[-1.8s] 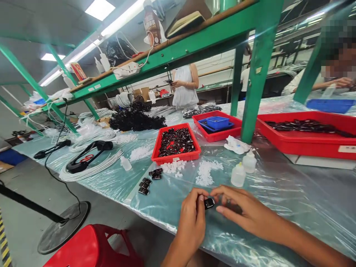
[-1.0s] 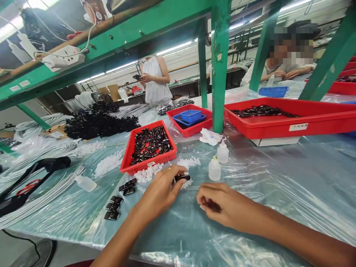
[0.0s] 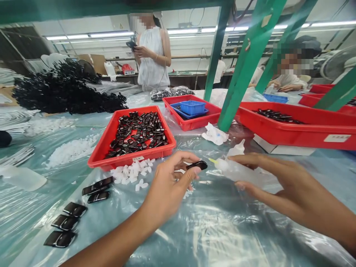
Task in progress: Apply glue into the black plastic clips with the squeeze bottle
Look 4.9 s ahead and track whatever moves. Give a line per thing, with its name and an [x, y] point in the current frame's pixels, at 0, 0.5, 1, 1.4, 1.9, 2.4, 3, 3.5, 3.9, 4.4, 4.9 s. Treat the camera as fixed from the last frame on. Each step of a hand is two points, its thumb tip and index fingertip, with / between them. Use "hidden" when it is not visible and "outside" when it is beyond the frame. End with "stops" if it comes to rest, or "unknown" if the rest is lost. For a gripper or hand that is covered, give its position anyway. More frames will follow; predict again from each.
black plastic clip: [197, 166] [196, 165] [205, 173] [204, 172] [206, 174] [207, 175] [209, 176] [211, 178] [212, 178] [211, 178] [214, 182]
translucent squeeze bottle with yellow nozzle: [240, 173] [249, 172] [254, 171] [258, 170] [260, 170] [262, 171] [266, 171] [267, 173] stops
left hand: [200, 167]/[199, 162] [199, 168]/[200, 164] [210, 179]/[213, 170] [203, 176]/[214, 166] [206, 177]/[219, 168] [207, 179]/[220, 169] [208, 180]/[221, 170] [207, 181]/[222, 170] [207, 182]/[221, 172] [208, 181]/[220, 170] [208, 177]/[214, 195]
right hand: [235, 181]/[228, 162] [244, 176]/[232, 157] unknown

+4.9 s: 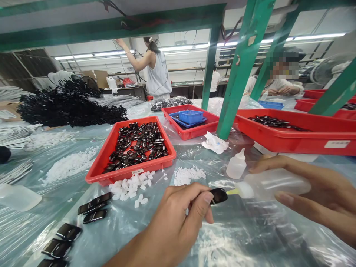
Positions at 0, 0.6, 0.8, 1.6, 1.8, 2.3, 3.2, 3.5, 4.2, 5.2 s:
black plastic clip: [216, 197] [216, 197] [216, 198] [217, 198] [219, 202] [219, 203] [219, 201] [204, 182] [203, 182] [231, 216]
translucent squeeze bottle with yellow nozzle: [273, 185] [274, 187] [274, 187] [276, 188] [275, 190] [275, 191] [278, 188] [257, 187] [235, 196] [235, 196]
left hand: [209, 191]/[218, 211] [209, 194]/[217, 211] [210, 195]/[219, 210] [211, 194]/[219, 211] [211, 196]/[218, 211] [210, 194]/[218, 212] [212, 192]/[218, 213] [205, 175]/[209, 189] [205, 180]/[209, 185] [224, 225]/[234, 226]
right hand: [260, 184]/[250, 169] [264, 188]/[252, 173] [268, 194]/[256, 176] [269, 191]/[256, 175] [264, 191]/[254, 178] [264, 193]/[255, 182] [272, 189]/[260, 177] [251, 188]/[243, 164] [250, 249]/[235, 234] [246, 208]/[241, 212]

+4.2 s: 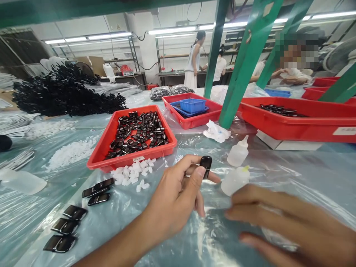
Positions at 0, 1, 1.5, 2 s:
black plastic clip: [205, 167] [232, 199] [230, 204] outside
left hand: [207, 165]/[210, 170] [225, 207]/[234, 208] [226, 211]/[233, 212] [232, 212]/[230, 196]
right hand: [250, 228]/[236, 215] [248, 190]/[243, 195] [246, 197]/[242, 208] outside

